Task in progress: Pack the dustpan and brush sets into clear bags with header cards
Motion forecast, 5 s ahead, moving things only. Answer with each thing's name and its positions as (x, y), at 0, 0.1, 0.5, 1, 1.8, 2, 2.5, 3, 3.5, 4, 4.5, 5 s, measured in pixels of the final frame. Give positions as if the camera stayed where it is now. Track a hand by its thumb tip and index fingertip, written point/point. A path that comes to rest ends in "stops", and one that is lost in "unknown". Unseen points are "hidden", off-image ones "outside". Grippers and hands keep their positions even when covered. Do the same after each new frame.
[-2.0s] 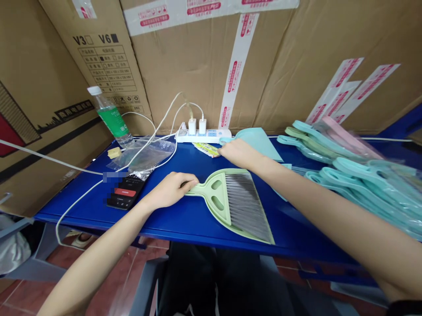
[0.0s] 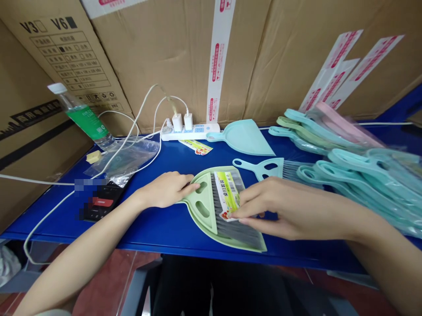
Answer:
green dustpan and brush set: (216, 205) (216, 206) (217, 206) (217, 205) (217, 206) (216, 205) (214, 201) (213, 199) (217, 202) (217, 189) (216, 185) (217, 183)
yellow printed header card: (228, 195) (232, 204) (233, 207) (234, 208) (235, 208) (234, 207) (231, 204) (229, 202) (235, 205) (233, 194) (234, 186) (235, 184)
left hand: (200, 185)/(187, 194) (200, 185)/(187, 194) (201, 186)/(186, 195) (201, 185)/(187, 193) (200, 185)/(186, 193) (199, 184)/(185, 193) (197, 181)/(182, 191) (195, 179)/(184, 186) (199, 177)/(193, 185) (195, 170)/(191, 178) (179, 159)/(178, 167) (147, 158)/(152, 159)
right hand: (239, 217)/(246, 235) (238, 231)/(240, 237) (227, 228)/(215, 184) (228, 229)/(214, 181) (229, 220)/(216, 180) (234, 190)/(227, 173) (255, 173)/(249, 170) (259, 168)/(251, 168) (235, 169)/(227, 167) (234, 162)/(228, 140) (229, 175)/(218, 150) (232, 172)/(220, 149)

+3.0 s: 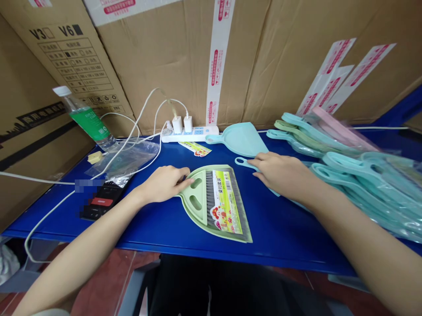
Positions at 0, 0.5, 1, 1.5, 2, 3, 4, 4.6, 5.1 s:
green dustpan and brush set: (210, 200) (214, 202) (214, 191) (213, 186) (215, 184) (240, 181) (232, 184) (227, 186) (227, 180)
yellow printed header card: (226, 203) (232, 206) (230, 195) (231, 187) (233, 185) (260, 182) (250, 188) (244, 188) (245, 183)
clear plastic bag: (128, 159) (128, 159) (128, 159) (128, 159) (127, 161) (159, 186) (180, 186) (181, 186) (185, 186)
left hand: (193, 180)/(183, 187) (197, 178)/(191, 186) (193, 171)/(189, 179) (178, 160)/(177, 168) (147, 159)/(152, 160) (184, 210)/(179, 209) (190, 176)/(184, 185) (195, 176)/(188, 185) (198, 177)/(192, 184)
right hand: (256, 170)/(248, 171) (232, 171)/(225, 169) (231, 164)/(226, 142) (226, 176)/(216, 152) (229, 174)/(218, 151) (255, 168)/(246, 148) (246, 174)/(236, 156) (241, 175)/(232, 157) (242, 171)/(234, 154)

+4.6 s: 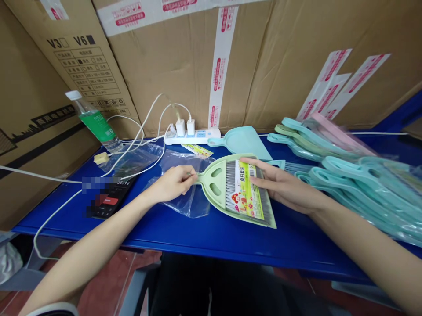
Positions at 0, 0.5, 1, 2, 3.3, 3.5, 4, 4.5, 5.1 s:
green dustpan and brush set: (229, 187) (229, 181) (222, 190) (221, 189) (206, 187) (207, 187) (207, 186) (198, 187) (192, 186)
yellow printed header card: (245, 190) (246, 185) (239, 194) (239, 194) (225, 190) (226, 190) (224, 189) (215, 189) (208, 188)
clear plastic bag: (185, 186) (189, 186) (188, 185) (196, 189) (202, 191) (204, 191) stops
left hand: (198, 177)/(191, 185) (201, 177)/(195, 185) (205, 177)/(200, 183) (178, 174)/(176, 172) (162, 172)/(165, 169) (161, 173)/(167, 171) (162, 176)/(167, 173) (154, 176)/(158, 173) (151, 175)/(155, 174)
right hand: (243, 176)/(233, 160) (243, 172)/(236, 157) (236, 180)/(226, 168) (237, 180)/(226, 168) (235, 186)/(225, 173) (230, 195)/(219, 178) (229, 189)/(222, 176) (230, 192)/(225, 177) (232, 194)/(224, 181)

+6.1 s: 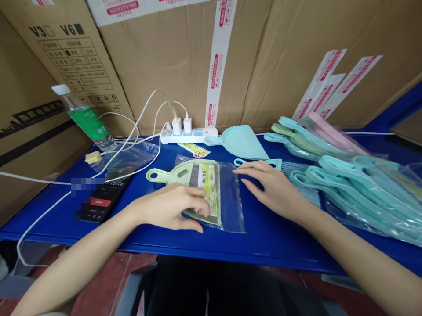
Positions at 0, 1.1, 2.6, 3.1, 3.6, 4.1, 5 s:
green dustpan and brush set: (191, 180) (207, 183) (210, 177) stops
yellow printed header card: (207, 186) (214, 195) (213, 187) stops
clear plastic bag: (209, 193) (215, 202) (215, 193) stops
left hand: (203, 230)/(204, 222) (189, 214)/(190, 226) (189, 201)/(189, 192) (190, 200)/(187, 194) (192, 202)/(193, 192) (191, 202)/(191, 208) (187, 204)/(195, 211)
right hand: (244, 177)/(228, 177) (246, 184)/(232, 178) (242, 194)/(246, 195) (240, 195)/(247, 195) (238, 199)/(242, 195) (240, 195)/(242, 202) (237, 199)/(239, 204)

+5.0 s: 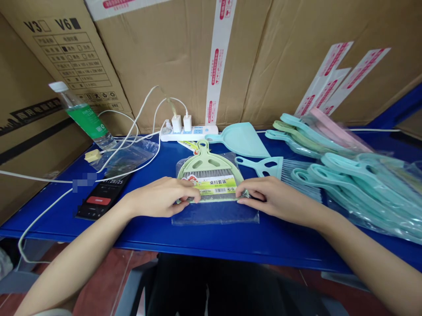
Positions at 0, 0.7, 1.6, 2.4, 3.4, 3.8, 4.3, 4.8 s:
clear plastic bag: (214, 191) (214, 191) (214, 182) stops
left hand: (186, 202)/(194, 209) (180, 204)/(185, 209) (188, 200)/(177, 209) (192, 189)/(185, 193) (191, 202)/(186, 205) (189, 202)/(189, 206) (190, 196)/(186, 203) (188, 188)/(183, 194)
right hand: (237, 197)/(239, 202) (238, 194)/(248, 204) (242, 200)/(257, 210) (237, 194)/(258, 202) (235, 199)/(254, 204) (236, 203)/(239, 202) (235, 196)/(248, 206) (233, 189)/(260, 196)

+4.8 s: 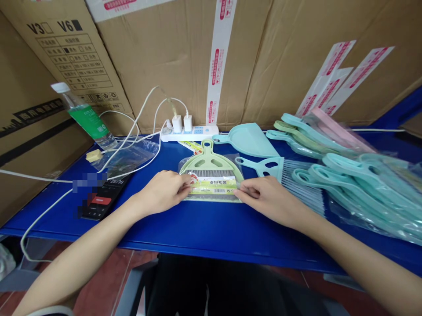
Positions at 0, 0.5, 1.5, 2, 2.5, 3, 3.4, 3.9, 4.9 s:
left hand: (188, 188)/(183, 194) (180, 184)/(180, 183) (179, 192)/(179, 191) (191, 195)/(210, 197) (192, 198)/(208, 195) (185, 195)/(203, 197) (171, 190)/(190, 194) (169, 185)/(180, 196) (179, 180)/(179, 187)
right hand: (233, 189)/(260, 197) (240, 187)/(247, 186) (247, 194)/(246, 188) (246, 192)/(250, 190) (224, 196)/(217, 202) (236, 191)/(220, 200) (250, 188)/(233, 196) (255, 186)/(239, 195) (239, 188)/(221, 194)

